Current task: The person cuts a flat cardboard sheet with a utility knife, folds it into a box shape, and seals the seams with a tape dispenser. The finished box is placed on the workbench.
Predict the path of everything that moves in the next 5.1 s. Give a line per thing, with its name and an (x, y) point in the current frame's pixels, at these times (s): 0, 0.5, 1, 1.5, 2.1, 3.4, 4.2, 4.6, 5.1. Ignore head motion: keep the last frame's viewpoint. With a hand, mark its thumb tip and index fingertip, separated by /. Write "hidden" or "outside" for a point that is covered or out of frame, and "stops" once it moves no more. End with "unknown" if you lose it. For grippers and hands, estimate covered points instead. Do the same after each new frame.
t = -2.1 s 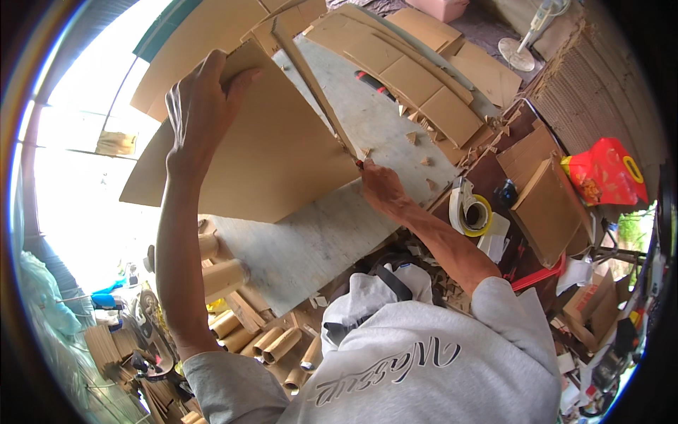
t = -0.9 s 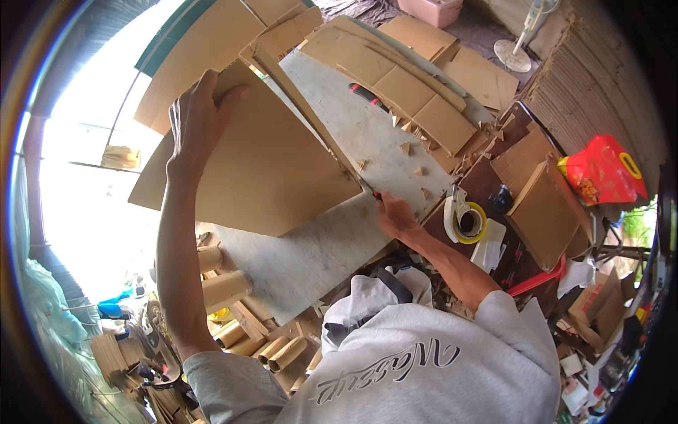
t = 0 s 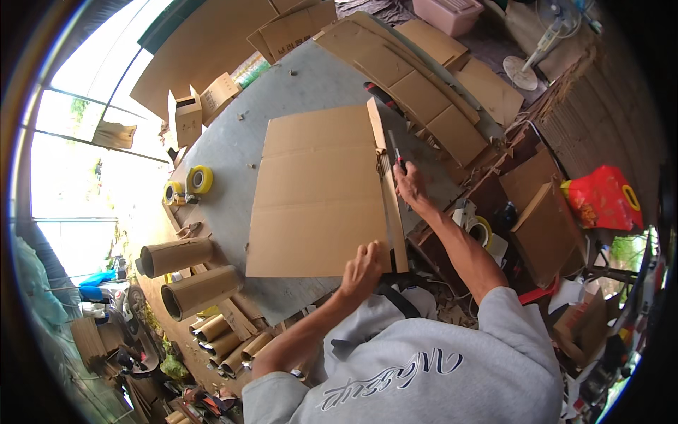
red and black utility knife: (400, 163) (379, 167) (356, 130) (354, 126) (354, 125) (359, 156) (393, 124) (511, 130) (537, 176)
narrow cardboard strip: (389, 185) (381, 193) (379, 186) (379, 186) (379, 186) (379, 186) (405, 156) (513, 157) (527, 201)
left hand: (373, 265)/(377, 243) (381, 282)/(388, 263) (319, 216)/(308, 197) unknown
right hand: (393, 166)/(400, 173) (379, 173)/(385, 176) (365, 141)/(367, 125) (363, 143)/(364, 125) (365, 139)/(370, 138) (374, 165)/(377, 164) (395, 134)/(404, 136) (505, 140)/(519, 138) (527, 181)/(535, 182)

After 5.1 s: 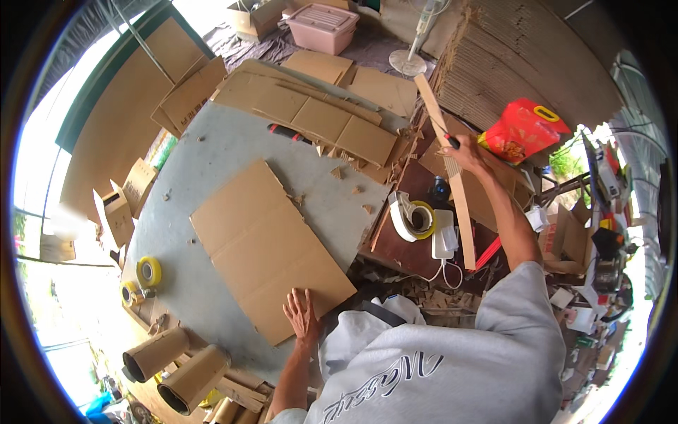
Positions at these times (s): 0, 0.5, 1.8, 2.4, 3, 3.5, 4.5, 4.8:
creased cardboard sheet: (270, 250) (267, 254) (243, 330) (206, 258) (254, 294) (250, 294) (245, 333) (245, 333)
red and black utility knife: (451, 141) (429, 133) (251, 129) (471, 195) (469, 178) (484, 199) stops
rolled cardboard tube: (195, 378) (195, 378) (195, 378) (195, 378) (195, 378) (195, 378) (195, 378) (193, 350)
left hand: (321, 317)/(307, 291) (318, 314)/(308, 298) (240, 368)/(233, 360) (128, 251)/(122, 240) (295, 326)/(271, 311) (325, 342)/(290, 321) (232, 371)/(210, 386) (224, 357)/(190, 363)
right hand: (445, 151)/(453, 148) (432, 141)/(431, 136) (263, 137)/(255, 118) (470, 206)/(474, 199) (460, 192)/(464, 176) (297, 262)/(296, 251) (354, 281)/(362, 277) (238, 349)/(219, 341)

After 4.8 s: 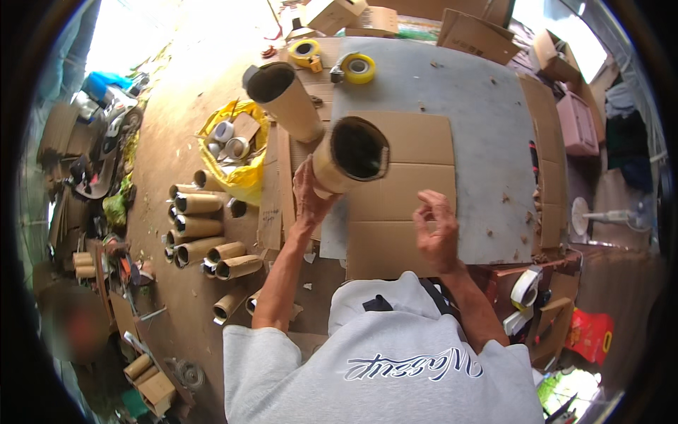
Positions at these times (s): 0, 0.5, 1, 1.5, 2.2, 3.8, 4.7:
creased cardboard sheet: (403, 193) (403, 193) (403, 193) (403, 193) (390, 161) (388, 213) (380, 194)
rolled cardboard tube: (347, 157) (395, 186) (400, 187) (402, 187) (398, 183) hidden hidden
left hand: (339, 191)/(311, 156) (343, 188)/(331, 183) (371, 195)/(353, 183) (377, 198)/(354, 185) (367, 198)/(347, 182) (391, 193)/(388, 194) (374, 202)/(362, 183)
right hand: (415, 215)/(421, 193) (440, 200)/(457, 192) (453, 201)/(459, 201) (470, 201)/(473, 202) (406, 140)/(402, 110) (406, 194)/(402, 170) (395, 204)/(388, 177)

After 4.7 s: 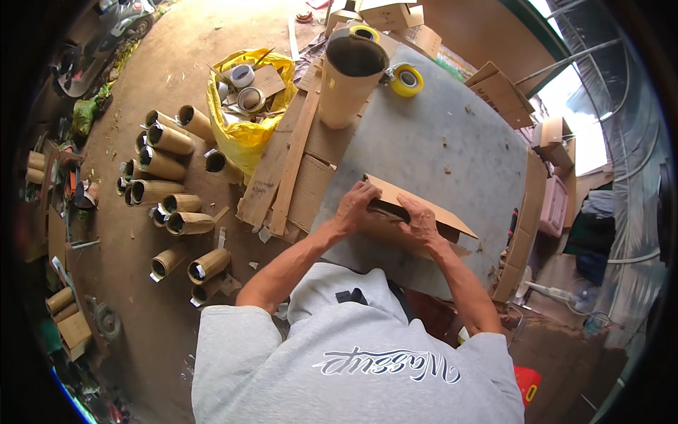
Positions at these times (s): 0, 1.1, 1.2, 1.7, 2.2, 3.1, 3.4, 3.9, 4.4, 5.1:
creased cardboard sheet: (408, 215) (402, 209) (404, 211) (414, 215) (411, 222) (384, 213) (385, 206) (382, 205) (403, 221) (419, 215)
white tape dispenser with yellow roll: (474, 330) (474, 330) (474, 330) (474, 330) (474, 330) (474, 330) (474, 330) (462, 319) (451, 295) (418, 256)
left hand: (381, 215)/(378, 193) (380, 201)/(378, 184) (377, 197)/(378, 185) (375, 211)/(386, 188) (378, 216)/(391, 200) (391, 203)/(405, 194) (387, 198)/(399, 190) (381, 196)/(390, 186) (403, 220)/(407, 210) (417, 227)/(424, 230)
right hand: (397, 223)/(401, 196) (401, 228)/(399, 201) (399, 228)/(398, 202) (399, 224)/(397, 205) (415, 231)/(422, 219) (419, 211)/(421, 210) (443, 272)/(451, 265) (455, 306)/(457, 310) (444, 300)/(441, 294) (412, 267)/(408, 262)

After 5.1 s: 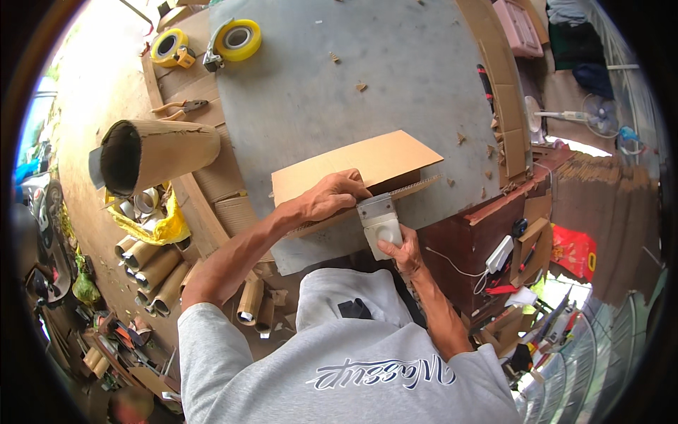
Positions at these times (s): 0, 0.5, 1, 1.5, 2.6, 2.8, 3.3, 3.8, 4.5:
white tape dispenser with yellow roll: (380, 226) (379, 234) (382, 231) (384, 230) (386, 231) (389, 224) (390, 210) (384, 220) (384, 221)
left hand: (353, 205)/(367, 198) (369, 195)/(375, 191) (368, 213)/(382, 209) (371, 220)/(384, 215) (380, 204)/(383, 204) (382, 191)/(385, 194) (375, 159)/(375, 162) (350, 143)/(350, 130) (356, 163)/(356, 147)
right hand: (380, 243)/(378, 232) (377, 257)/(379, 243) (374, 257)/(380, 235) (378, 258)/(382, 235) (385, 256)/(389, 237) (390, 245)/(390, 238) (397, 223)/(389, 230) (389, 229)/(384, 238) (391, 229)/(385, 243)

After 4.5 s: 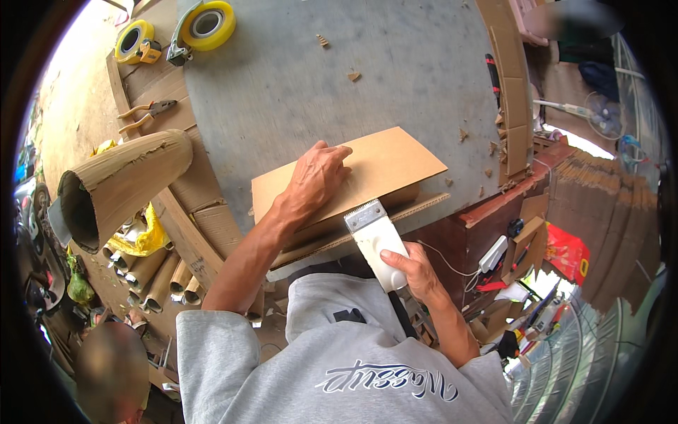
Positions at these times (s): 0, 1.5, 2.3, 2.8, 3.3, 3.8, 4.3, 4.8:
creased cardboard sheet: (350, 182) (347, 188) (346, 192) (347, 190) (349, 190) (356, 198) (353, 191) (353, 189)
white tape dispenser with yellow roll: (378, 244) (373, 235) (382, 236) (378, 254) (375, 270) (364, 239) (364, 241) (370, 238)
left hand: (347, 170)/(347, 151) (327, 218)/(335, 190) (338, 217)/(341, 182) (335, 210)/(334, 187) (338, 207)/(333, 181) (342, 207)/(358, 184) (362, 201)/(355, 178) (361, 198)/(357, 176)
right hand: (386, 252)/(378, 261) (380, 238)/(370, 243) (391, 237)/(374, 236) (387, 254)/(373, 257) (385, 273)/(373, 272) (370, 234)/(366, 248) (365, 238)/(365, 248) (369, 225)/(363, 227)

